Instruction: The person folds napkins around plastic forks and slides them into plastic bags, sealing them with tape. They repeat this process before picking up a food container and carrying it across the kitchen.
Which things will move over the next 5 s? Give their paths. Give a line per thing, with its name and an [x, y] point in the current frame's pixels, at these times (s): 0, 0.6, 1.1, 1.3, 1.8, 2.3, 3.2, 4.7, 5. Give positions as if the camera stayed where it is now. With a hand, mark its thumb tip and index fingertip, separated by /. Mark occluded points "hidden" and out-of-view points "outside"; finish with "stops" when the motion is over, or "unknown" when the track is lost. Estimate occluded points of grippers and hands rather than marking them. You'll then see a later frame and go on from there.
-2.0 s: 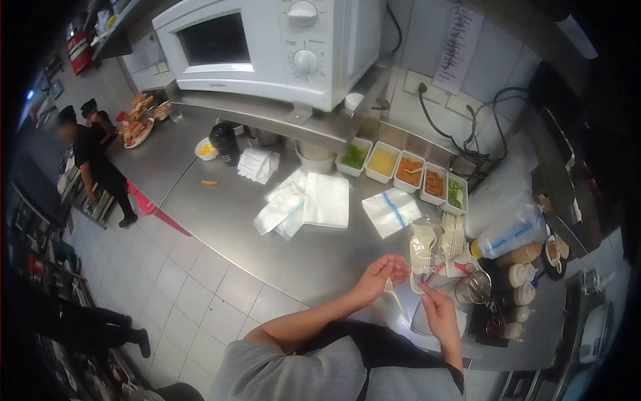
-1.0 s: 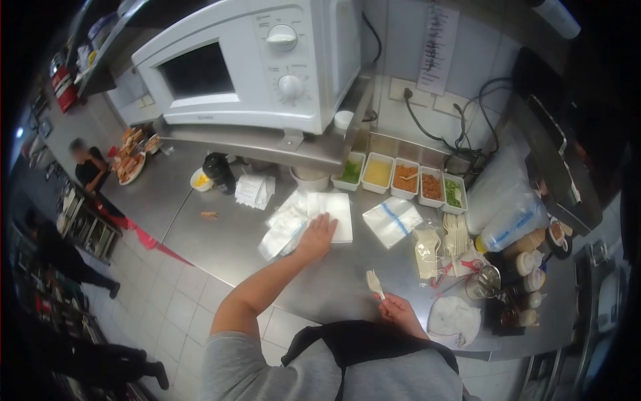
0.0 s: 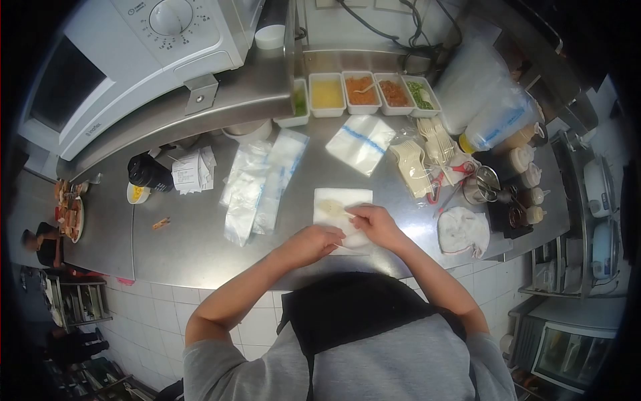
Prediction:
single white napkin: [344, 218] [342, 202] [341, 216] [345, 231] [335, 206] [361, 224] [493, 236] [466, 216] [449, 219]
clear plastic bag with blue stripe: [361, 143] [361, 143] [361, 143] [361, 143] [361, 143] [361, 143] [361, 143] [422, 165] [420, 202]
left hand: [337, 249]/[340, 243] [336, 192]/[336, 188] [307, 206]/[312, 180] [325, 229]/[334, 216] [328, 211]/[329, 206] [356, 219]/[357, 216] [451, 241]/[460, 227] [445, 188]/[433, 185] [448, 218]/[438, 209]
right hand: [355, 219]/[348, 210] [350, 220]/[339, 208] [353, 213]/[339, 193] [348, 232]/[335, 222] [353, 214]/[352, 207] [381, 243]/[367, 241] [496, 251]/[492, 241] [465, 224]/[460, 219] [448, 212]/[443, 214]

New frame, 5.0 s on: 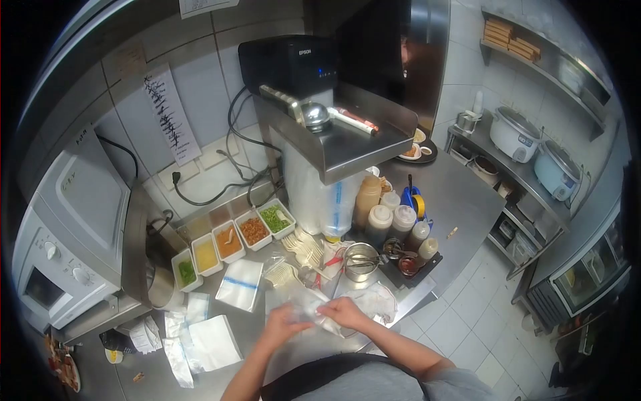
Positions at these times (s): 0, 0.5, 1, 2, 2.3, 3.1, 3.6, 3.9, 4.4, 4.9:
stack of white napkins: [214, 344] [214, 344] [214, 344] [214, 344] [214, 344] [214, 344] [211, 343] [209, 342] [206, 341] [190, 339]
single white napkin: [325, 314] [381, 280] [382, 286] [337, 310] [324, 319] [337, 327] [297, 316] [278, 310] [283, 352] [266, 367]
clear plastic bag with blue stripe: [295, 313] [346, 273] [372, 275] [287, 324] [287, 322] [312, 334] [305, 338] [301, 340] [293, 344] [283, 354]
left hand: [309, 319]/[297, 317] [200, 281]/[205, 288] [318, 280]/[323, 274] [250, 301]/[242, 303] [321, 332]/[306, 328] [302, 321]/[306, 320] [325, 323]/[327, 307] [347, 332]/[349, 318] [235, 357]/[228, 341] [251, 345]/[255, 344]
right hand: [319, 310]/[320, 312] [386, 276]/[382, 284] [393, 282]/[386, 289] [336, 317]/[336, 314] [320, 328]/[326, 326] [342, 336]/[332, 323] [310, 313]/[299, 308] [301, 298]/[291, 293] [298, 346]/[278, 343] [275, 365]/[264, 360]

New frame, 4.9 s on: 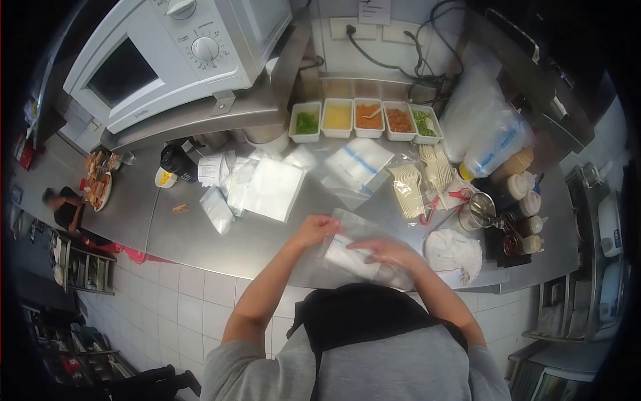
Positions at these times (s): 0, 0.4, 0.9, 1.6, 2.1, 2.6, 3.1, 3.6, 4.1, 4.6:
single white napkin: [352, 257] [351, 254] [338, 247] [327, 260] [330, 261] [326, 222] [336, 234] [339, 235] [330, 234] [330, 232]
clear plastic bag with blue stripe: [363, 253] [361, 245] [354, 236] [348, 242] [346, 246] [345, 221] [353, 235] stops
left hand: [339, 226]/[340, 227] [335, 220]/[340, 223] [356, 244]/[354, 217] [362, 239]/[357, 213] [328, 233]/[328, 219] [306, 232]/[307, 225] [310, 252]/[309, 251] [314, 224]/[311, 227] [359, 240]/[366, 219] [356, 240]/[366, 218]
right hand: [366, 259]/[351, 248] [367, 252]/[360, 250] [363, 239]/[354, 225] [345, 252]/[355, 217] [358, 236]/[348, 207] [390, 222]/[393, 221] [390, 251]/[394, 252] [393, 230]/[395, 228] [391, 229]/[394, 222] [379, 246]/[392, 218]

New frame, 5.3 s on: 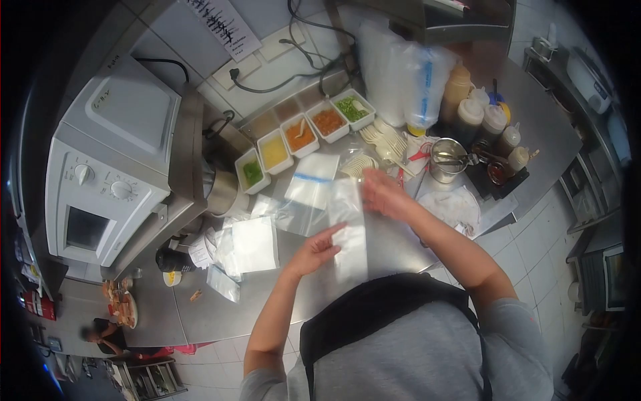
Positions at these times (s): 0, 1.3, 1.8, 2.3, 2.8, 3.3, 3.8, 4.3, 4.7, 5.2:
single white napkin: [351, 255] [360, 247] [358, 245] [365, 246] [373, 242] [414, 212] [400, 178] [411, 164] [405, 149] [348, 161]
clear plastic bag with blue stripe: [349, 233] [359, 243] [357, 241] [364, 243] [373, 240] [414, 212] [401, 177] [411, 163] [405, 149] [344, 161]
piece of clear tape: hidden hidden hidden hidden hidden hidden hidden [512, 139] [525, 144] [384, 176]
left hand: [340, 253]/[347, 228] [339, 225]/[342, 228] [331, 229]/[340, 229] [347, 238]/[351, 228] [349, 241]/[352, 222] [404, 223]/[406, 208] [417, 201]/[402, 179] [432, 180]/[415, 159] [418, 168]/[397, 156] [356, 189]/[342, 175]
right hand: [363, 188]/[360, 175] [359, 220]/[360, 219] [367, 220]/[361, 223] [370, 227]/[357, 220] [381, 232]/[378, 195] [516, 168]/[514, 150] [515, 126]/[510, 131] [510, 142]/[510, 145] [528, 141]/[526, 143] [390, 184]/[383, 160]

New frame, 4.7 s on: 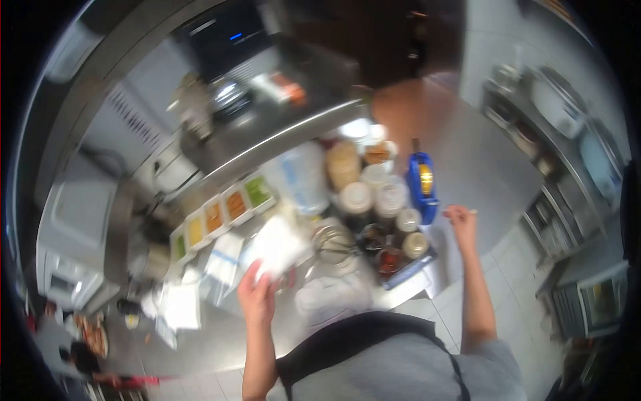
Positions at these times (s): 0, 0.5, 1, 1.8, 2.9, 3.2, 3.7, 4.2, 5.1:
single white napkin: [274, 248] [215, 265] [191, 279] [211, 304] [191, 320] [162, 314] [168, 316] hidden hidden
clear plastic bag with blue stripe: [274, 248] [212, 265] [189, 278] [211, 304] [191, 320] [162, 314] [168, 316] hidden hidden
bagged napkin and cutlery packet: [166, 333] [166, 333] [166, 333] [166, 333] [166, 333] [166, 333] [163, 331] [164, 325] [159, 307]
piece of clear tape: [446, 214] [224, 288] [192, 289] [206, 308] hidden hidden hidden hidden hidden
left hand: [266, 276]/[256, 260] [207, 295]/[197, 284] [185, 311]/[175, 301] [204, 312]/[199, 307] [171, 329]/[174, 330] [153, 324]/[158, 326] [160, 329]/[161, 336] [159, 322]/[160, 325] [170, 297]/[160, 289]
right hand: [450, 210]/[448, 212] [227, 295]/[224, 274] [189, 295]/[197, 280] [211, 309]/[211, 305] [227, 319]/[228, 316] [247, 321]/[247, 317] [263, 330]/[265, 327] [261, 325]/[266, 322] [250, 324]/[250, 313]

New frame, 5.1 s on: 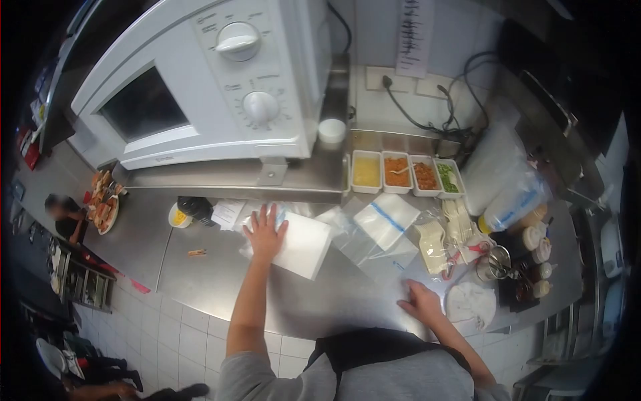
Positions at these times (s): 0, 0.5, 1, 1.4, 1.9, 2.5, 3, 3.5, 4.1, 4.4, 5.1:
stack of white napkins: [301, 245] [301, 245] [301, 245] [301, 245] [301, 245] [301, 245] [301, 245] [310, 249] [313, 283] stops
clear plastic bag with blue stripe: [381, 256] [377, 269] stops
cream plastic fork and spoon set: hidden hidden [464, 254] [472, 272] [461, 273] [438, 276] [387, 312] [368, 289] [304, 281] [302, 275] [301, 276]
left hand: [286, 225]/[272, 207] [378, 275]/[383, 257] [446, 275]/[453, 270] [461, 281]/[464, 278] [442, 288]/[442, 290] [423, 295]/[423, 298] [377, 279]/[383, 298] [296, 255]/[279, 241] [309, 314]/[311, 299] [304, 309]/[308, 295] [304, 300]/[307, 293]
right hand: [403, 302]/[407, 290] [400, 288]/[401, 284] [470, 268]/[470, 268] [469, 287]/[473, 287] [460, 281]/[453, 280] [439, 284]/[433, 286] [387, 322]/[379, 322] [374, 303]/[367, 298] [320, 285]/[312, 279] [314, 280]/[309, 274] [314, 280]/[308, 275]

